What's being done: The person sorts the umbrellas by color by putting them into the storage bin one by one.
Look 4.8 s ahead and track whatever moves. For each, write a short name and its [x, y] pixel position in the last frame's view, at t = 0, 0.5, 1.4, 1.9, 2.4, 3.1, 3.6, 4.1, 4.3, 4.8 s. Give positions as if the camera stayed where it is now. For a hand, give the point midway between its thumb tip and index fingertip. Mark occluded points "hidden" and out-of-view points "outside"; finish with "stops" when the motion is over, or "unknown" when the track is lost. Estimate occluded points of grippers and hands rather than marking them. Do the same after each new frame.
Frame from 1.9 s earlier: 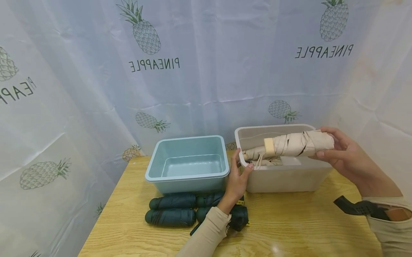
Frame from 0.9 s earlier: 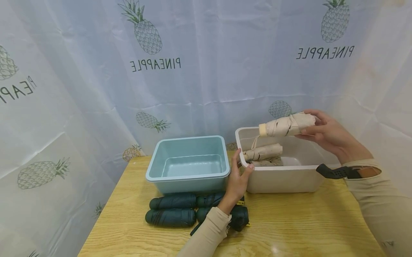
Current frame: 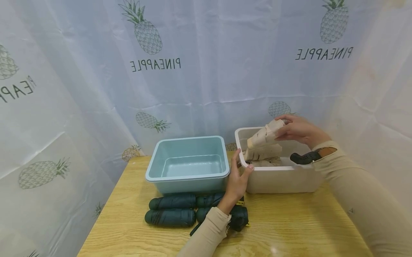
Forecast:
beige folded umbrella: [267, 134] [259, 137] [258, 144] stops
left hand: [246, 158] [246, 158] [246, 158] [246, 158] [246, 158] [246, 157] [249, 156] [239, 155] [224, 155] [181, 156]
right hand: [277, 126] [268, 129] [270, 135] [279, 132] [279, 122] [280, 138] [274, 154] [261, 173] [249, 188] [238, 203]

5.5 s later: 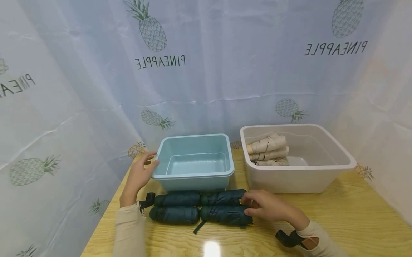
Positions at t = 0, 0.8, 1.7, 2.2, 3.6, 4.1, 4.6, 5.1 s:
dark teal folded umbrella: [226, 215] [224, 213] [227, 213] [227, 210] [226, 210] [226, 205] [224, 198] [224, 193]
right hand: [244, 212] [242, 217] [242, 218] [240, 208] [239, 204] [241, 200] [242, 192] [246, 188]

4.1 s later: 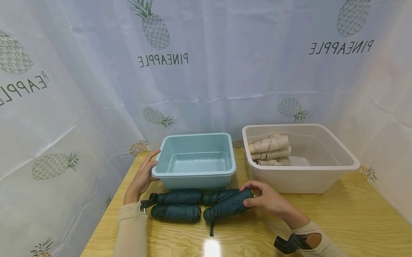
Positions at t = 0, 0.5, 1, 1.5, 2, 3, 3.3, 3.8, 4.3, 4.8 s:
dark teal folded umbrella: [229, 205] [228, 198] [228, 193] [229, 184] [223, 157] [201, 134] [198, 135] [194, 143] [192, 147] [192, 154]
right hand: [242, 200] [244, 192] [248, 187] [250, 179] [242, 153] [214, 127] [208, 127] [202, 133] [197, 135] [195, 143]

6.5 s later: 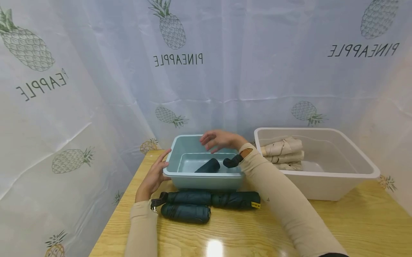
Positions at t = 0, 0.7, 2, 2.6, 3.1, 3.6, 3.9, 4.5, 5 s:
right hand: [202, 146] [232, 163] [250, 200] [250, 200] [252, 203] [252, 206] [251, 204] [250, 198] [247, 197]

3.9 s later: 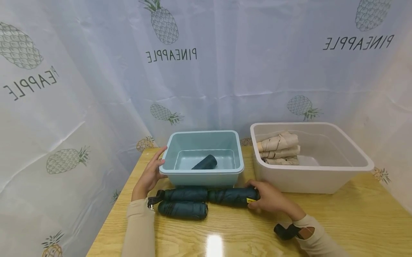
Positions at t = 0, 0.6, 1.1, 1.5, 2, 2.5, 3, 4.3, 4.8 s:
dark teal folded umbrella: [233, 196] [232, 193] [231, 191] [232, 192] [231, 193] [232, 191] [233, 191] [229, 163] [221, 158]
right hand: [247, 200] [246, 194] [243, 193] [243, 193] [241, 192] [242, 190] [244, 186] [245, 154] [235, 143]

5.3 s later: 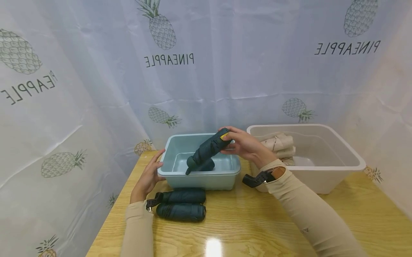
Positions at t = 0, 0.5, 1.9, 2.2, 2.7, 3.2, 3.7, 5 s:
dark teal folded umbrella: [209, 149] [202, 139] [195, 154] [194, 157] [195, 159] stops
right hand: [221, 134] [214, 128] [200, 147] [198, 150] [202, 154] [202, 144] [201, 164] [196, 215]

